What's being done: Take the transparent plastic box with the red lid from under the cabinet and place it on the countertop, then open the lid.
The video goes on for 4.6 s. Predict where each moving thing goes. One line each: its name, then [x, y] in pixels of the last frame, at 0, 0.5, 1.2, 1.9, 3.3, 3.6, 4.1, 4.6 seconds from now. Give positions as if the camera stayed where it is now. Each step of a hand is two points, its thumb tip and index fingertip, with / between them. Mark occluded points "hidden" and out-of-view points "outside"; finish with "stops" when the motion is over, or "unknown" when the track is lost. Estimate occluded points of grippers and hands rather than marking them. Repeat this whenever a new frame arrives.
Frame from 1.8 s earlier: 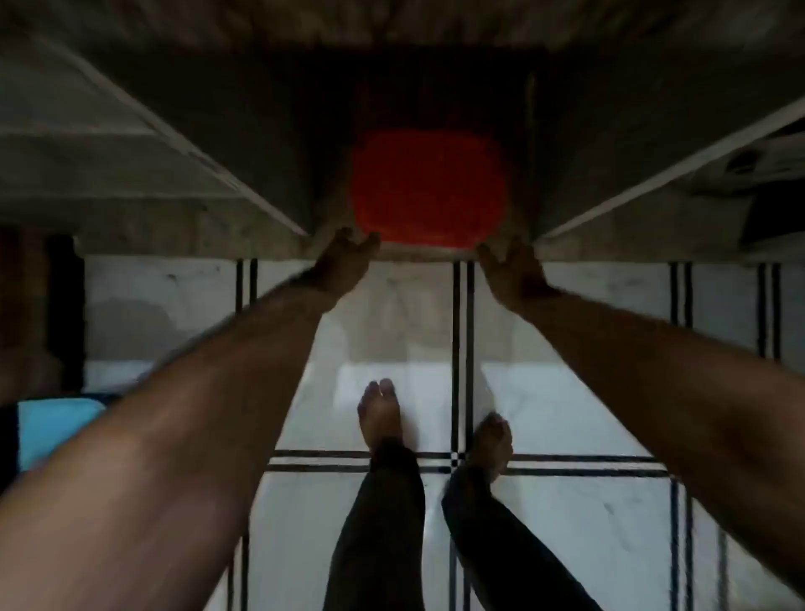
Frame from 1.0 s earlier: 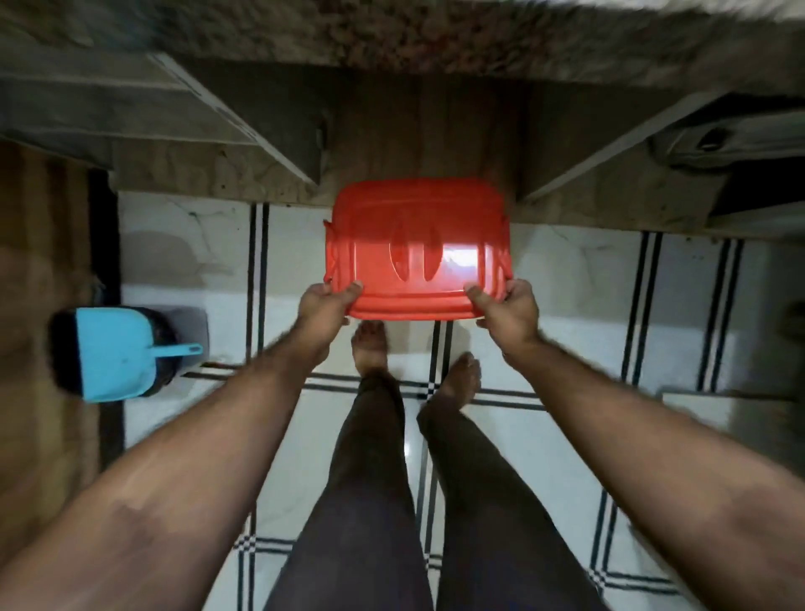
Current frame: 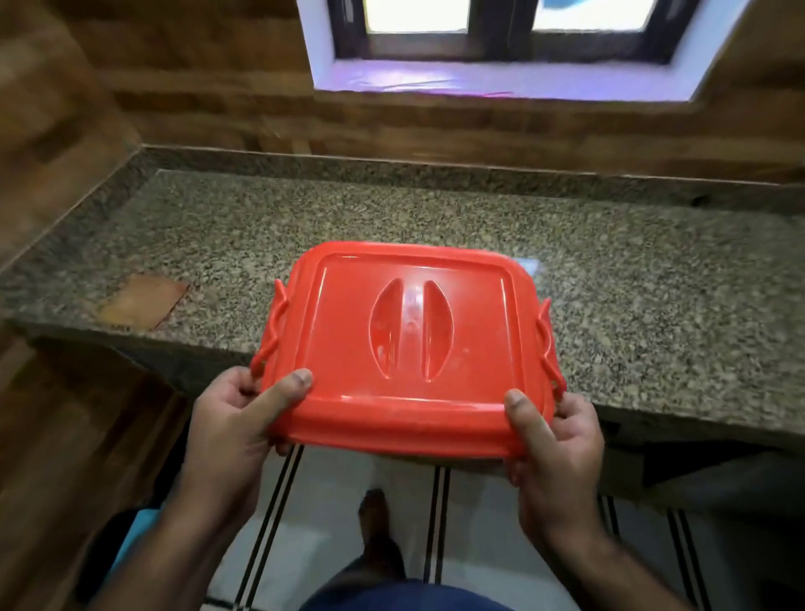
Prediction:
transparent plastic box: [402, 412] [393, 274] [408, 249] [410, 270] [420, 210] stops
red plastic lid: [410, 340] [405, 208] [416, 196] [418, 206] [506, 91] [550, 102] [578, 156] [550, 241]
left hand: [313, 379]/[285, 380] [337, 221]/[320, 235] [332, 180]/[339, 223] [338, 241]/[344, 246] [425, 203]/[410, 180] [441, 245]/[416, 240] [445, 236]/[416, 244] [445, 245]/[414, 243]
right hand: [507, 396]/[531, 395] [467, 234]/[487, 243] [515, 197]/[497, 225] [502, 231]/[485, 251] [579, 97]/[569, 95] [603, 117]/[613, 106] [583, 201]/[591, 187] [536, 295]/[528, 281]

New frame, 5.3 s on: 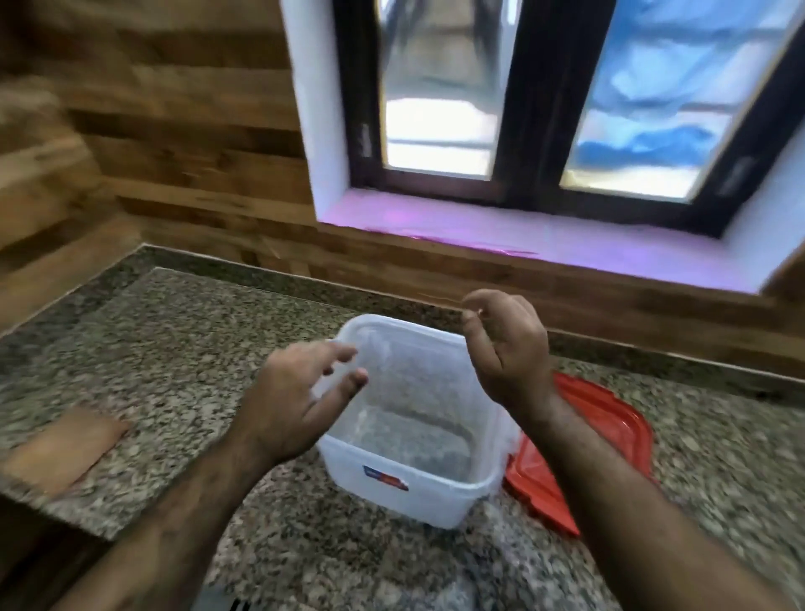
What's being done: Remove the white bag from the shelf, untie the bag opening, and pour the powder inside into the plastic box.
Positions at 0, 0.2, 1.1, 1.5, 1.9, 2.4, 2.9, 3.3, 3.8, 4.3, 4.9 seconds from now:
white zip bag: hidden outside outside outside outside [138, 243] [233, 404] [241, 421] [242, 395] [226, 397] [244, 407]
left hand: [363, 369]/[356, 353] [231, 268]/[229, 248] outside outside outside outside [118, 418]/[123, 426] [131, 476]/[132, 468] [106, 505]/[93, 512] [130, 444]/[113, 477] [136, 458]/[95, 488]
right hand: [477, 314]/[472, 309] [314, 236]/[322, 231] outside outside outside [126, 120]/[122, 129] [228, 320]/[215, 328] [237, 351]/[226, 349] [96, 466]/[118, 462] [73, 425]/[114, 432] [237, 282]/[252, 295]

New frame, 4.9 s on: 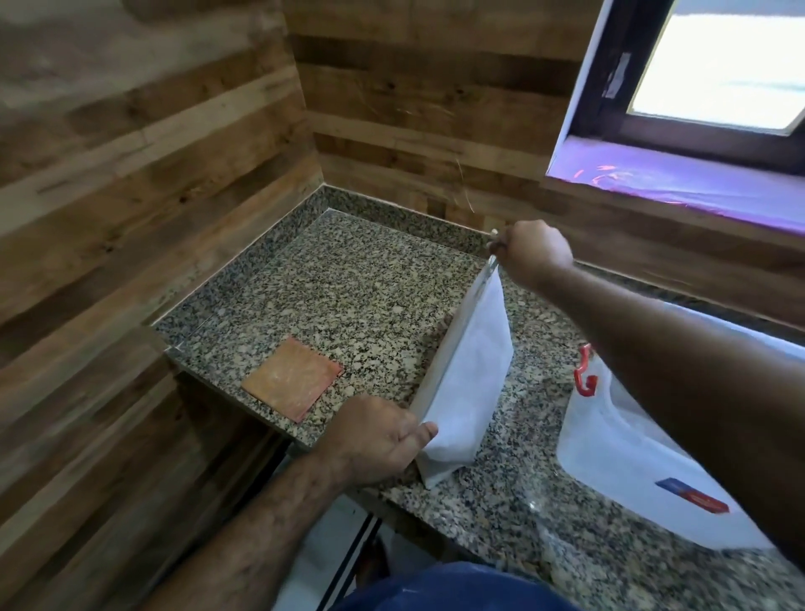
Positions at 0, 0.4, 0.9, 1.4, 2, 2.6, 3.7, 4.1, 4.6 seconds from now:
white zip bag: [465, 372] [466, 369] [462, 383] [463, 382] [462, 332] [486, 224] [641, 227] [660, 258] [677, 280]
left hand: [432, 420]/[388, 440] [437, 423]/[386, 430] [416, 311]/[404, 366] [398, 300]/[391, 353] [410, 268]/[414, 295] [380, 142]/[381, 159] [617, 15]/[616, 82] [740, 23]/[713, 95] outside/[800, 112]
right hand: [494, 242]/[504, 257] [493, 222]/[515, 230] [457, 299]/[482, 313] [463, 320]/[460, 337] [445, 247]/[474, 271] [442, 63]/[494, 90] [790, 201]/[802, 250] outside/[763, 294] outside/[773, 320]

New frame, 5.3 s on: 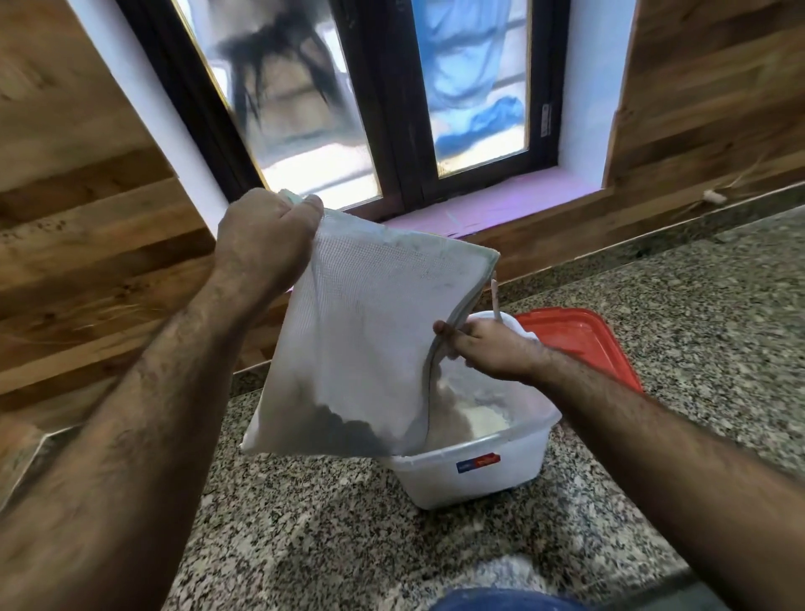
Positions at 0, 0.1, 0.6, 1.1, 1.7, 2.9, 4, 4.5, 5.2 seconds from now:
white zip bag: [362, 338] [363, 339] [373, 348] [375, 355] [401, 353] [430, 341] [410, 355] [418, 356] [424, 353]
left hand: [316, 191]/[312, 244] [322, 191]/[315, 238] [378, 196]/[361, 230] [419, 209]/[381, 265] [246, 354]/[277, 393] [309, 297]/[307, 341] [311, 287]/[331, 297] [328, 361]/[322, 304] [291, 307]/[315, 328]
right hand: [438, 317]/[449, 354] [436, 328]/[469, 369] [421, 260]/[429, 230] [419, 269]/[420, 264] [460, 293]/[460, 278] [534, 256]/[512, 269] [401, 298]/[413, 304] [405, 299]/[417, 303] [489, 243]/[498, 255]

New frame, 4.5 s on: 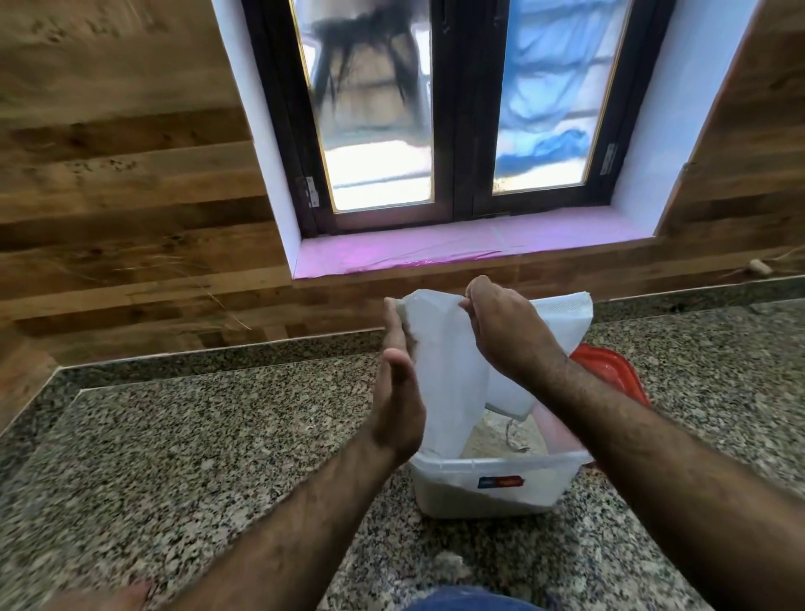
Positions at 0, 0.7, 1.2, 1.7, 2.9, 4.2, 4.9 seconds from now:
white zip bag: [465, 363] [474, 361] [486, 363] [483, 363] [466, 358] [468, 325] [466, 324]
left hand: [402, 346]/[385, 291] [361, 287]/[373, 314] [377, 283]/[368, 313] [369, 280]/[374, 302] [453, 292]/[414, 294] [404, 276]/[367, 304] [425, 282]/[370, 291]
right hand: [462, 304]/[475, 309] [559, 265]/[558, 279] [571, 262]/[574, 300] [497, 316]/[513, 313] [515, 311]/[521, 257] [550, 289]/[597, 255] [592, 276]/[559, 290]

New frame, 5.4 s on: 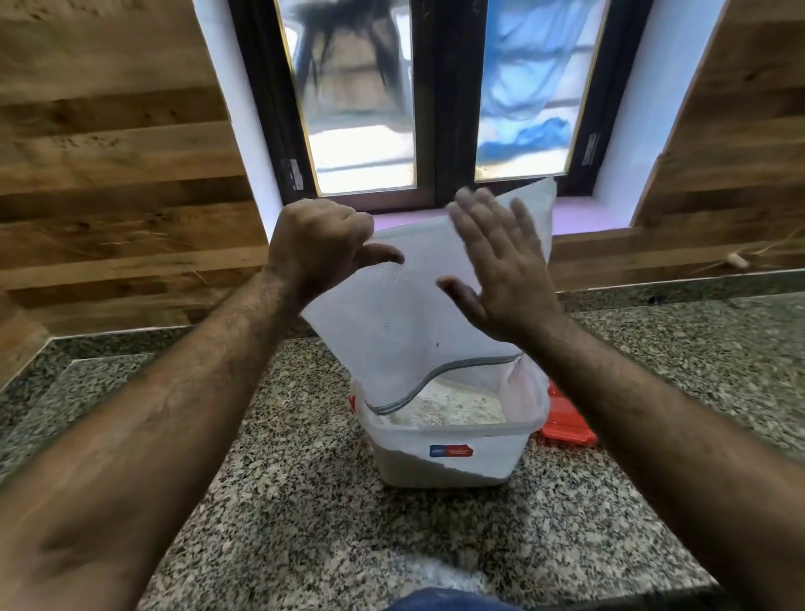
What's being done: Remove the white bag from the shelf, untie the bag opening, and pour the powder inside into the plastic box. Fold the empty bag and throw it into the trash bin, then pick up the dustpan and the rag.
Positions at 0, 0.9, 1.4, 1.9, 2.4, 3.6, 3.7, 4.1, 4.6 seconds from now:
white zip bag: [421, 302] [403, 284] [321, 284] [242, 397] [243, 484] stops
left hand: [400, 243]/[346, 244] [331, 257]/[289, 284] [200, 315]/[234, 348] [174, 417]/[187, 455] [199, 525]/[166, 478] [219, 498]/[249, 422] [242, 442]/[251, 394] [388, 344]/[390, 331] [519, 399]/[476, 399]
right hand: [440, 266]/[465, 197] [484, 246]/[552, 212] [386, 250]/[388, 243] [260, 337]/[262, 345] [276, 454]/[304, 408] [225, 548]/[259, 471] [243, 489]/[270, 446] [414, 314]/[418, 295] [540, 425]/[546, 417]

